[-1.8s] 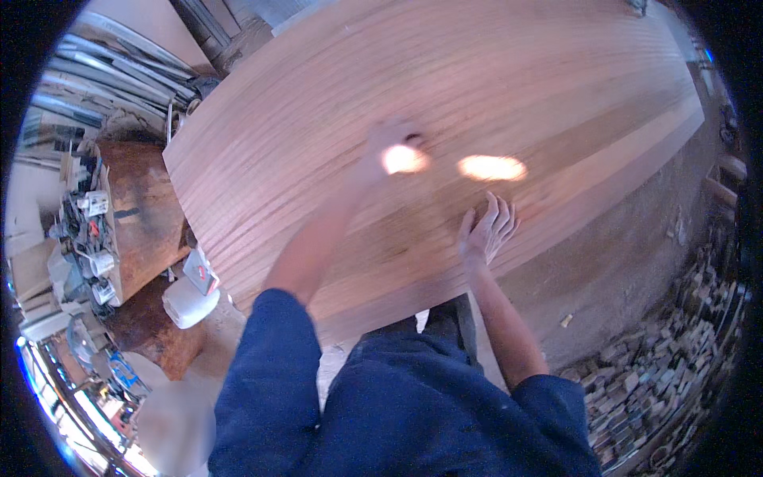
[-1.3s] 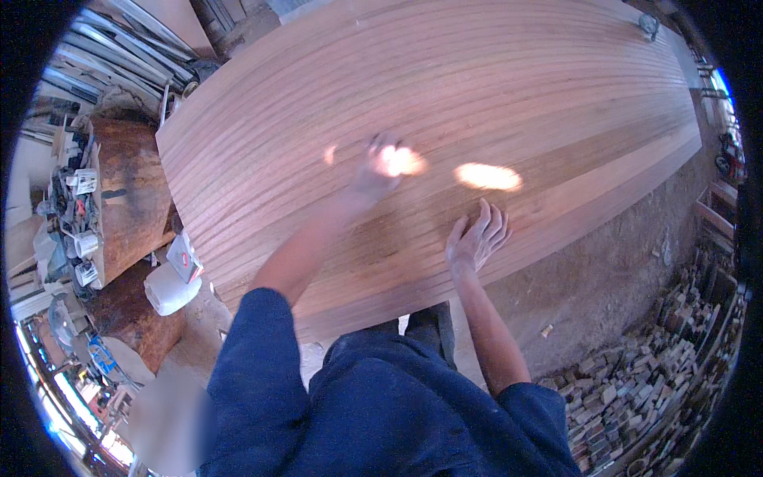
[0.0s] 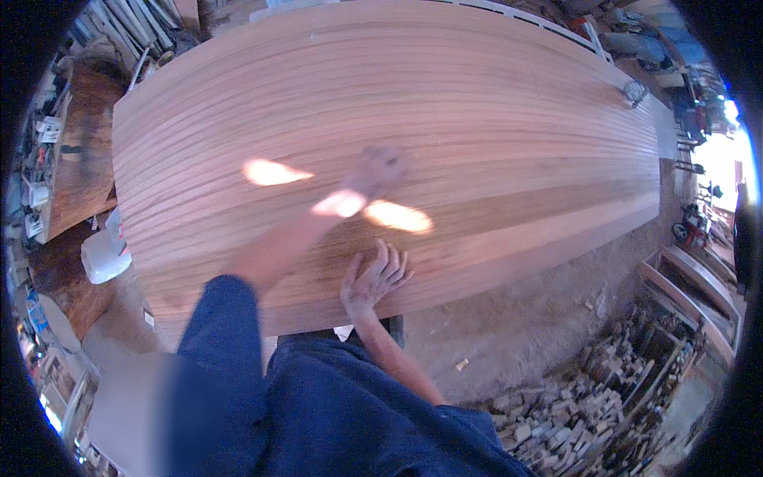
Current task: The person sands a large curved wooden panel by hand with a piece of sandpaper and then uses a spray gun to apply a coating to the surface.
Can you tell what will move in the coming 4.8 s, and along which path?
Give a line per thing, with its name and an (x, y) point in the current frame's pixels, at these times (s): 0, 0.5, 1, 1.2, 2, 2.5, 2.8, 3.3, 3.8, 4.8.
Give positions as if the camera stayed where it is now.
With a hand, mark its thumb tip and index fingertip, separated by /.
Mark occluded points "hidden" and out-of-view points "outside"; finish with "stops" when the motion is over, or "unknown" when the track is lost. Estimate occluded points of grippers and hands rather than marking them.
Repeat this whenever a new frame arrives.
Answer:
small folded reddish-brown sandpaper: (393, 160) (498, 144) (418, 154) (509, 148) (508, 144) (542, 144) hidden hidden hidden (552, 146)
left hand: (389, 174)/(402, 161) (493, 155)/(497, 151) (427, 154)/(427, 151) (502, 159)/(501, 153) (505, 156)/(505, 153) (535, 152)/(535, 148) (422, 166)/(434, 160) (568, 142)/(572, 139) (410, 158)/(420, 151) (551, 145)/(556, 143)
right hand: (363, 256)/(387, 242) (439, 281)/(453, 255) (558, 209)/(573, 205) (559, 211)/(572, 206) (565, 215)/(576, 210) (563, 214)/(576, 208) (564, 219)/(580, 211) (561, 212)/(576, 207) (561, 217)/(578, 211) (540, 220)/(555, 208)

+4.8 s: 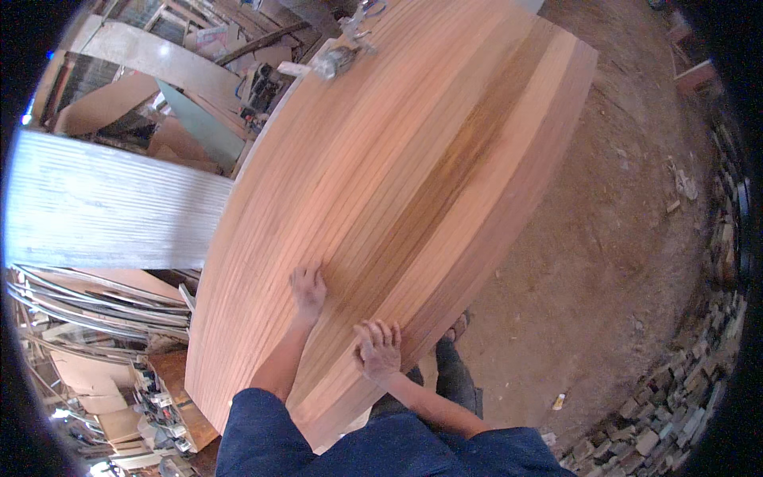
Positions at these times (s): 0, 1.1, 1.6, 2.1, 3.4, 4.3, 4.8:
small folded reddish-brown sandpaper: (320, 270) (499, 7) (483, 29) (480, 28) (499, 18) (480, 43) (466, 62)
left hand: (319, 270)/(320, 262) (502, 14)/(501, 13) (486, 40)/(485, 32) (483, 36)/(483, 29) (501, 27)/(500, 22) (500, 45)/(495, 42) (467, 66)/(471, 60)
right hand: (361, 346)/(359, 326) (555, 54)/(562, 42) (550, 55)/(556, 42) (545, 61)/(548, 48) (551, 64)/(552, 53) (557, 60)/(561, 47) (558, 52)/(564, 38)

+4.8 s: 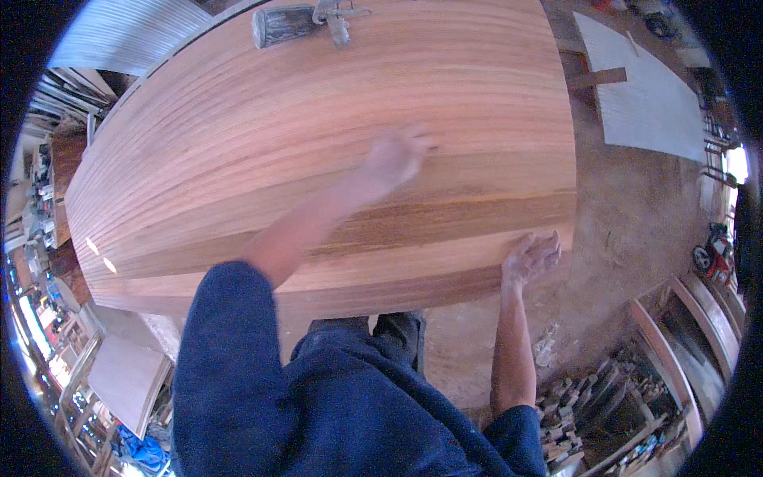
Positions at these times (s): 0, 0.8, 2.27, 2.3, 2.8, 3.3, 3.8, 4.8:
small folded reddish-brown sandpaper: (427, 143) (472, 125) (485, 243) (489, 245) (499, 315) (604, 165) (564, 145) (466, 130)
left hand: (422, 148)/(436, 146) (464, 131)/(470, 122) (466, 261)/(463, 259) (475, 265)/(472, 263) (505, 327)/(503, 322) (476, 244)/(442, 239) (408, 208)/(355, 248) (438, 194)/(371, 240)
right hand: (533, 233)/(558, 234) (521, 224)/(547, 220) (491, 262)/(476, 239) (496, 256)/(479, 238) (500, 321)/(488, 314) (599, 170)/(597, 158) (563, 146)/(559, 143) (462, 132)/(453, 134)

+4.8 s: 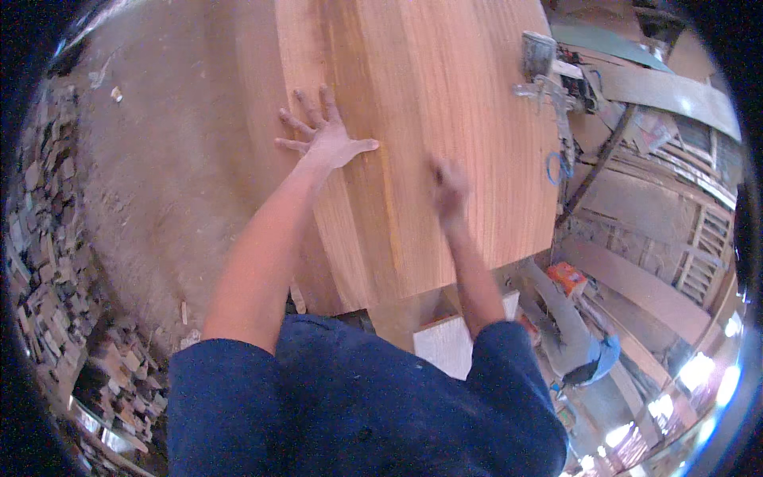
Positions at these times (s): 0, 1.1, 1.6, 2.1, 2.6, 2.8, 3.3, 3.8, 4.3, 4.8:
small folded reddish-brown sandpaper: (435, 171) (459, 308) (440, 284) (441, 260) (440, 314) (439, 331) (437, 366) (438, 278) (437, 279) (441, 253)
left hand: (377, 148)/(323, 88) (369, 131)/(321, 76) (361, 133)/(323, 81) (361, 156)/(369, 121) (356, 173)/(369, 146) (352, 174)/(365, 149) (345, 159)/(359, 136) (342, 153)/(359, 131) (347, 160)/(361, 137) (349, 164)/(361, 140)
right hand: (432, 168)/(430, 159) (454, 304)/(457, 300) (436, 284)/(443, 277) (438, 255)/(444, 245) (397, 45)/(403, 44) (402, 94)/(408, 89) (436, 358)/(441, 357) (435, 282)/(442, 278) (433, 278)/(440, 271) (436, 245)/(440, 241)

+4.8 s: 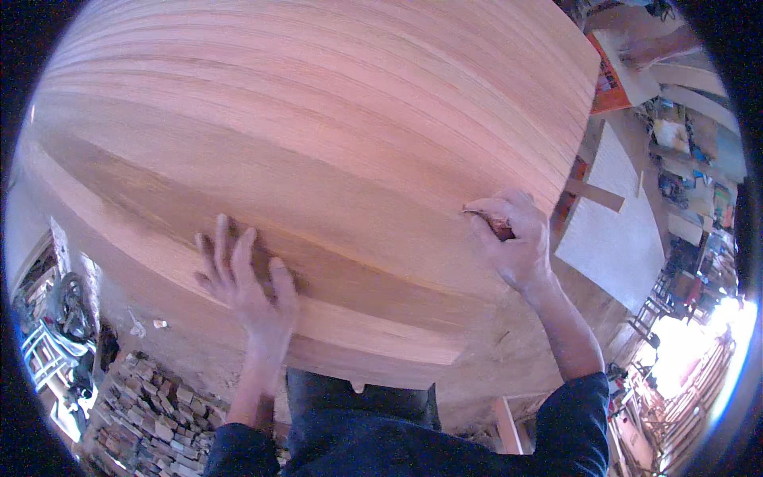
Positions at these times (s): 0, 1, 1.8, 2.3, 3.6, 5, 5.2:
small folded reddish-brown sandpaper: (490, 222) (119, 49) (280, 120) (168, 85) (173, 88) hidden hidden
left hand: (274, 259)/(250, 228) (152, 252)/(145, 235) (154, 259)/(150, 247) (168, 273)/(161, 259) (49, 120)/(46, 121) (45, 133)/(44, 123) (40, 139)/(40, 132)
right hand: (474, 216)/(473, 209) (115, 63)/(125, 51) (272, 123)/(266, 112) (163, 90)/(159, 85) (175, 90)/(168, 89) unknown

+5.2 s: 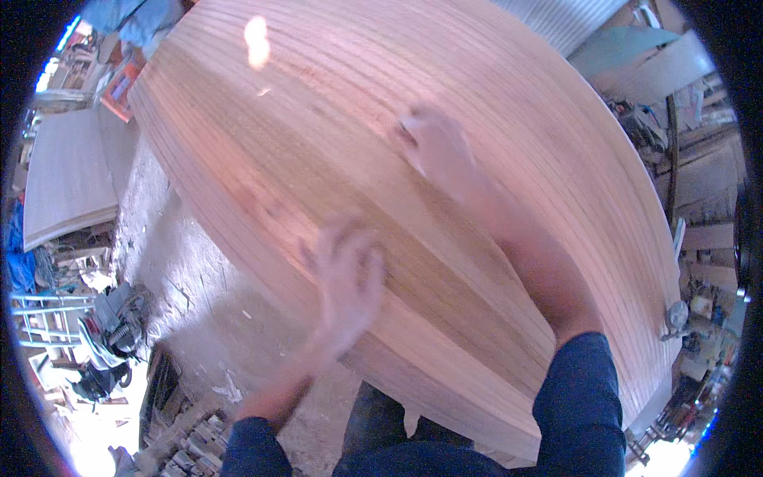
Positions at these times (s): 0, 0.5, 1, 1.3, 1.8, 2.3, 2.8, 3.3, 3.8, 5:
small folded reddish-brown sandpaper: (405, 131) (586, 331) (505, 226) (357, 89) (251, 14) (436, 124) (517, 248) (331, 90) hidden (496, 442)
left hand: (374, 258)/(374, 240) (311, 178)/(304, 157) (317, 185)/(308, 162) (349, 208)/(343, 183) (362, 245)/(359, 209) (345, 229)/(346, 207) (339, 224)/(344, 206) (283, 214)/(289, 202) (225, 146)/(230, 132) (396, 172)/(403, 143)
right hand: (395, 134)/(403, 130) (580, 337)/(579, 327) (501, 236)/(493, 222) (348, 90)/(349, 88) (253, 29)/(260, 24) (422, 135)/(438, 127) (519, 263)/(523, 243) (338, 110)/(330, 84) (261, 58)/(256, 42) (494, 448)/(504, 438)

